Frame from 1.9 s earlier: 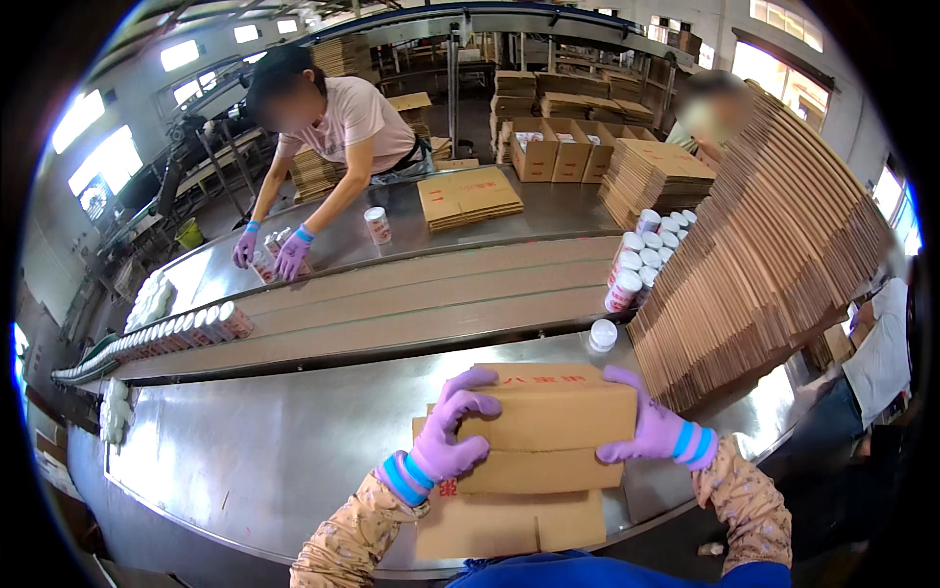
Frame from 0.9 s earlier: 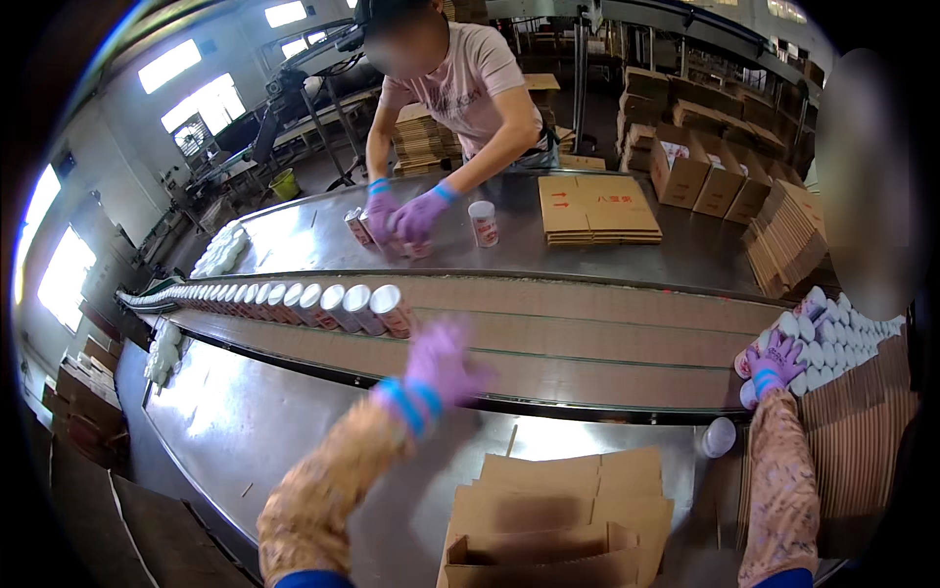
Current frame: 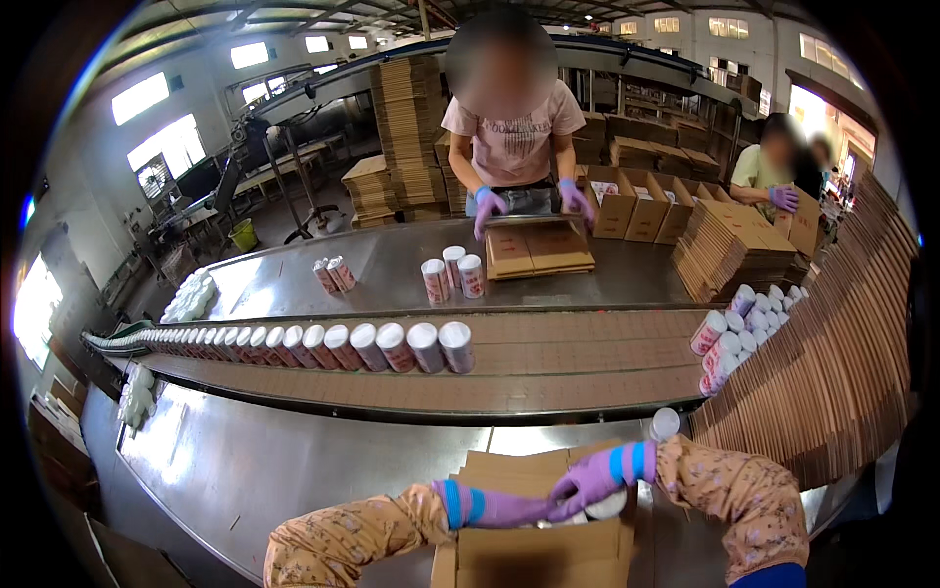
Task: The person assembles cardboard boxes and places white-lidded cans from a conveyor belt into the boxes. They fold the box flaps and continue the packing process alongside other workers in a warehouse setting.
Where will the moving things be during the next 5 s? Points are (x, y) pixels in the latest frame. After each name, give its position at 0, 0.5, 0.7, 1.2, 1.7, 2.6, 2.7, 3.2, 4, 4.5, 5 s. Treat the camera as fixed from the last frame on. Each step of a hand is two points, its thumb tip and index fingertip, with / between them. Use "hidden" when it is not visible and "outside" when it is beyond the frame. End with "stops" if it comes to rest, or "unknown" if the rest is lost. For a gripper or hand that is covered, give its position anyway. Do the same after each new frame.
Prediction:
brown cardboard box: (540, 559) (562, 574) (564, 578) (549, 549) (549, 549) (509, 548) (560, 563) (786, 565) (807, 559) stops
brown cardboard box: hidden hidden hidden hidden hidden hidden hidden (652, 534) (551, 578) (541, 578) (538, 570)
pair of white-lidded cans: (590, 507) (586, 534) (589, 554) hidden hidden hidden hidden hidden hidden hidden hidden
bunch of white-lidded cans: hidden hidden (462, 346) (537, 344) (559, 512) (576, 568) (578, 574) (804, 563) (814, 547) stops
left hand: (552, 511)/(564, 510) outside/(559, 574) outside/(559, 580) (524, 362)/(516, 321) (532, 531)/(526, 514) (437, 567)/(448, 568) (471, 568)/(481, 567) (724, 548)/(719, 546) (539, 476)/(523, 491) (513, 570)/(513, 550) outside
right hand: (558, 522)/(546, 503) (547, 537)/(551, 529) (555, 563)/(546, 555) (533, 368)/(545, 318) (554, 541)/(548, 505) (567, 587)/(557, 564) outside/(606, 581) outside/(828, 578) (626, 584)/(662, 551) (587, 581)/(649, 542) (578, 542)/(634, 480)

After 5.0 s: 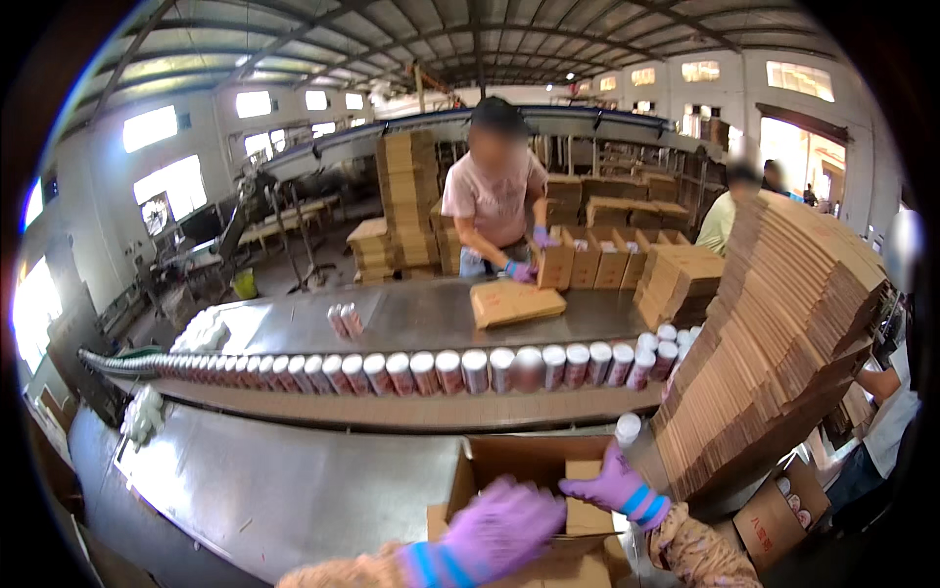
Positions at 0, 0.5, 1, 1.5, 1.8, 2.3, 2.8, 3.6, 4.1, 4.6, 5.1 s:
brown cardboard box: (536, 492) (530, 504) (529, 557) (530, 542) (530, 542) (530, 542) (530, 542) (520, 521) (629, 569) (768, 521) (753, 525)
brown cardboard box: hidden hidden hidden hidden hidden hidden hidden hidden (622, 489) (622, 489) (527, 549)
bunch of white-lidded cans: hidden hidden hidden (533, 371) (542, 384) (532, 511) hidden hidden hidden hidden hidden
bunch of white-lidded cans: hidden hidden hidden hidden hidden (462, 370) (534, 379) (595, 482) (640, 561) (776, 513) (764, 519)
left hand: (550, 540)/(567, 505) (504, 494)/(472, 442) (515, 476)/(512, 461) (538, 433)/(538, 388) (527, 405)/(533, 363) (534, 525)/(541, 519) (528, 400)/(526, 369) (463, 479)/(467, 468) (551, 545)/(557, 550) (618, 472)/(610, 449) (513, 545)/(505, 539)
right hand: (564, 483)/(600, 441) (562, 486)/(556, 451) outside/(584, 572) (546, 390)/(542, 336) (539, 404)/(543, 370) (538, 522)/(528, 519) (542, 401)/(542, 366) (545, 508)/(546, 505) outside/(683, 570) (772, 557)/(796, 534) (561, 541)/(608, 505)

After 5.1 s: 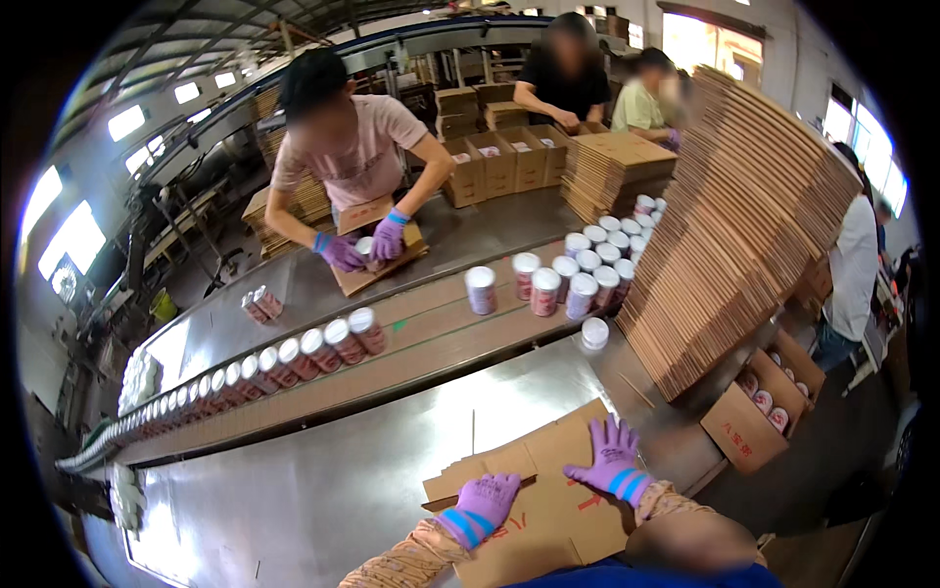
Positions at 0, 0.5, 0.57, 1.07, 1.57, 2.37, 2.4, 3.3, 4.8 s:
brown cardboard box: (536, 500) (528, 453) (513, 472) (526, 489) (519, 487) (526, 492) (526, 492) (526, 492) (733, 469)
bunch of white-lidded cans: hidden hidden hidden hidden hidden (332, 334) (332, 334) (466, 405) (770, 448)
left hand: (517, 490)/(506, 485) (491, 514)/(476, 464) (497, 524)/(491, 478) (507, 486)/(492, 458) (537, 518)/(540, 492) (487, 449)/(475, 443) (488, 436)/(481, 444) (481, 454)/(466, 414) (598, 421)/(588, 392)
right hand: (564, 470)/(600, 418) (556, 425)/(589, 352) (545, 422)/(569, 347) (579, 466)/(564, 411) (590, 440)/(574, 415) (514, 462)/(488, 432) (518, 462)/(493, 440) (505, 453)/(481, 404) (728, 538)/(752, 498)

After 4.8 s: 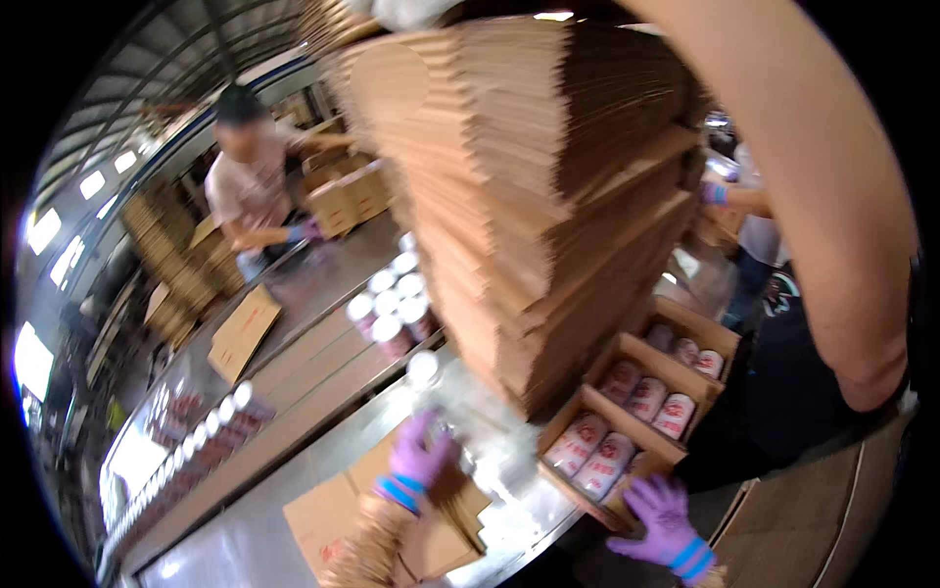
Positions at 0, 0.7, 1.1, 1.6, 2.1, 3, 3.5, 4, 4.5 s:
brown cardboard box: (605, 459) (548, 509) hidden hidden hidden hidden hidden hidden hidden
brown cardboard box: (374, 522) (371, 556) (319, 523) (347, 532) (368, 537) (333, 521) (333, 521) (333, 521) (352, 563)
white-lidded can: hidden hidden hidden hidden hidden (211, 440) (250, 417) hidden hidden
pair of white-lidded cans: hidden hidden hidden hidden hidden (275, 386) (328, 354) (340, 516) hidden
left hand: (450, 434)/(435, 409) (345, 542)/(341, 534) (319, 576)/(293, 542) (332, 532)/(308, 503) (362, 539)/(368, 534) (348, 535)/(359, 533) (276, 418)/(269, 391) (341, 518)/(346, 497) (296, 547)/(311, 541)
right hand: (614, 532)/(630, 489) (395, 469)/(420, 425) (354, 488)/(362, 412) (378, 507)/(363, 471) (404, 516)/(375, 482) (350, 538)/(352, 520) (333, 372)/(330, 331) (352, 531)/(349, 520) (376, 563)/(394, 531)

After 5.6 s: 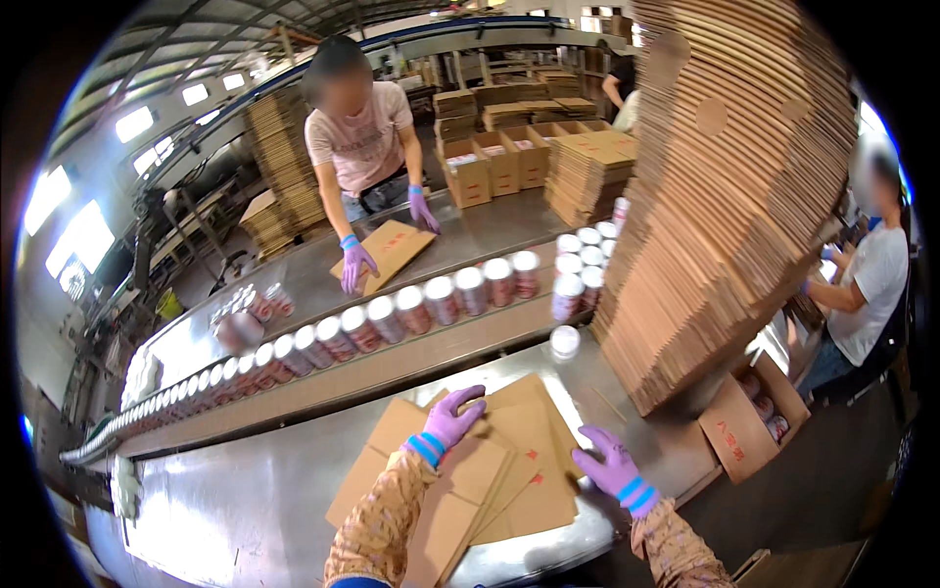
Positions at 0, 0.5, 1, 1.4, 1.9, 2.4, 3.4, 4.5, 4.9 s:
brown cardboard box: (448, 500) (477, 491) (467, 516) (380, 513) (415, 514) (377, 551) (381, 469) stops
stack of flattened cardboard boxes: (492, 470) (504, 495) (515, 512) stops
bunch of white-lidded cans: hidden hidden hidden hidden hidden hidden hidden (366, 330) (380, 471)
left hand: (482, 405)/(480, 391) (490, 452)/(474, 416) (448, 507)/(431, 476) (442, 557)/(447, 538) (415, 478)/(363, 432) (410, 459)/(389, 422) (401, 431)/(412, 405) (374, 352)/(366, 320) (402, 459)/(413, 454)
right hand: (578, 455)/(586, 429) (545, 432)/(558, 424) (536, 499)/(553, 474) (464, 449)/(467, 398) (465, 438)/(460, 380) (522, 570)/(506, 521) (470, 329)/(464, 293) (385, 353)/(378, 311) (413, 479)/(414, 467)

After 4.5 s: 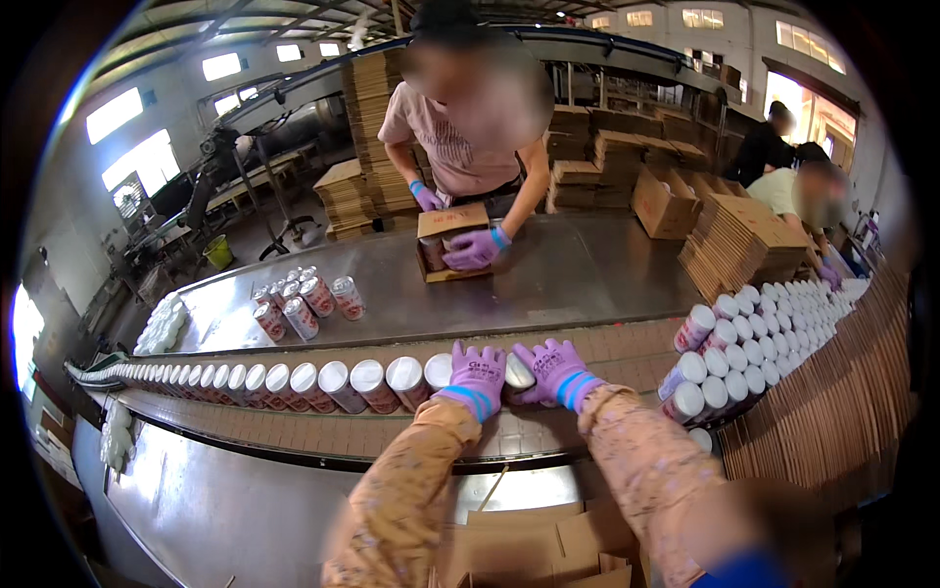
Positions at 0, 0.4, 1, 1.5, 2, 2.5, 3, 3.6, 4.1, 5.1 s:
brown cardboard box: (543, 573) (543, 573) outside outside outside outside outside outside outside hidden
bunch of white-lidded cans: (515, 373) (512, 566) outside outside outside outside outside outside hidden hidden
bunch of white-lidded cans: hidden hidden hidden hidden hidden hidden hidden hidden (457, 411) outside
left hand: (499, 395)/(497, 352) (532, 547)/(527, 531) (405, 549)/(432, 540) (702, 571)/(696, 572) outside/(465, 571) outside outside outside/(383, 571) (403, 495)/(396, 423) outside
right hand: (518, 402)/(518, 347) (528, 564)/(522, 545) outside outside outside/(616, 583) outside/(546, 576) outside outside (468, 428)/(474, 366) outside

